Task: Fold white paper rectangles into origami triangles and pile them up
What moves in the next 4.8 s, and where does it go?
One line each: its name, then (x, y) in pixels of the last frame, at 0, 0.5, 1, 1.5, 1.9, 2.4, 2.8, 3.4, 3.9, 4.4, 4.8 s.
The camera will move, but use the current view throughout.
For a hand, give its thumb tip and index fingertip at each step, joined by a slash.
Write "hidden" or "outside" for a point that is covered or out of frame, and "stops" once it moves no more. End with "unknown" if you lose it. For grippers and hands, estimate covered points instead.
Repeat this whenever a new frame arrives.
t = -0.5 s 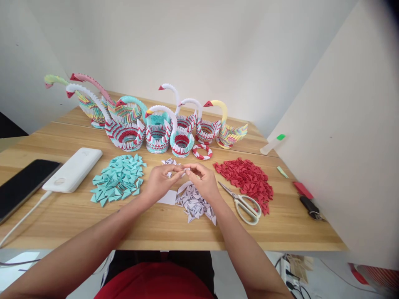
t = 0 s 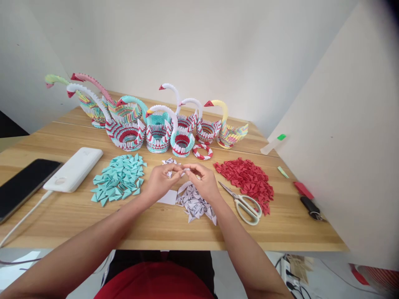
left hand: (183, 172)/(183, 175) (183, 171)/(183, 175) (184, 171)/(183, 174) (183, 171)/(184, 174) (184, 171)/(184, 173) (184, 171)/(184, 173) (183, 171)/(183, 174) (183, 171)/(183, 175) (182, 172)/(187, 166) (180, 174)/(188, 161) (181, 170)/(182, 157)

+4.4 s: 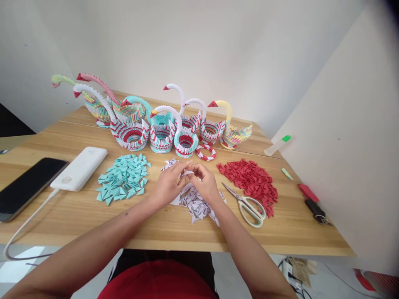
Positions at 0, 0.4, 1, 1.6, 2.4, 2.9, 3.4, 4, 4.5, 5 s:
left hand: (185, 175)/(193, 162) (185, 171)/(187, 158) (185, 172)/(188, 159) (189, 173)/(188, 162) (187, 174)/(190, 161) (190, 174)/(193, 171) (185, 169)/(185, 177) stops
right hand: (189, 174)/(188, 171) (193, 171)/(188, 165) (189, 173)/(187, 169) (191, 174)/(189, 177) (191, 171)/(190, 170) (194, 169)/(194, 166) (187, 175)/(186, 165) (191, 171)/(192, 172) stops

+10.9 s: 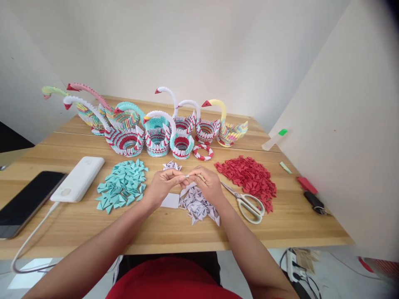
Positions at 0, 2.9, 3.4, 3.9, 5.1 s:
white folded paper triangle: (186, 177) (175, 169) (176, 172) (178, 172) (184, 179)
white-handled scissors: (244, 201) (244, 201) (244, 201) (244, 201) (209, 207)
left hand: (187, 177)/(186, 180) (175, 168)/(175, 166) (175, 168)/(175, 168) (176, 168)/(175, 168) (184, 174)/(181, 175)

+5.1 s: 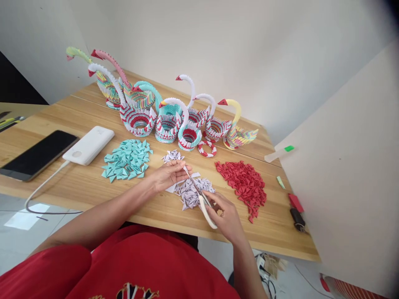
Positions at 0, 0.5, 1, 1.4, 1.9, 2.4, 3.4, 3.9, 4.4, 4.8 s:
right hand: (207, 205)/(202, 193) (204, 203)/(201, 188) (201, 200)/(197, 187) (202, 206)/(199, 191) (203, 205)/(199, 190) (201, 205)/(197, 190) (200, 201)/(196, 188) (199, 199)/(196, 185) (200, 200)/(196, 189) (198, 198)/(193, 185)

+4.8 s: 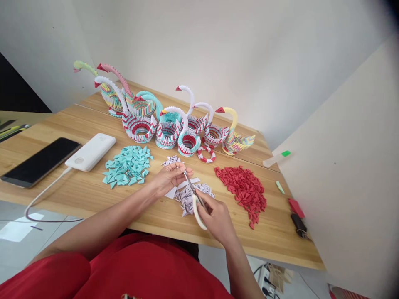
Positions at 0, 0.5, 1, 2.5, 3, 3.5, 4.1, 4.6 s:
white folded paper triangle: (185, 171) (180, 166) (191, 185) (184, 173) (180, 172) (180, 172) hidden hidden
white-handled scissors: (197, 199) (226, 200) (228, 203) (230, 204) (231, 210) stops
white paper rectangle: (171, 193) (171, 193) (171, 193) (171, 193) (171, 193) (171, 193) (172, 185) (182, 164)
left hand: (186, 168)/(183, 167) (180, 163)/(178, 163) (195, 185)/(190, 184) (185, 174)/(185, 174) (171, 162)/(172, 163) (170, 158)/(170, 161) (174, 164)/(175, 164) (179, 164)/(176, 167)
right hand: (198, 204)/(193, 190) (230, 209)/(230, 196) (234, 211)/(232, 201) (221, 205)/(215, 195) (163, 236)/(164, 233) (170, 191)/(166, 190) (171, 179)/(172, 181) (188, 164)/(185, 158)

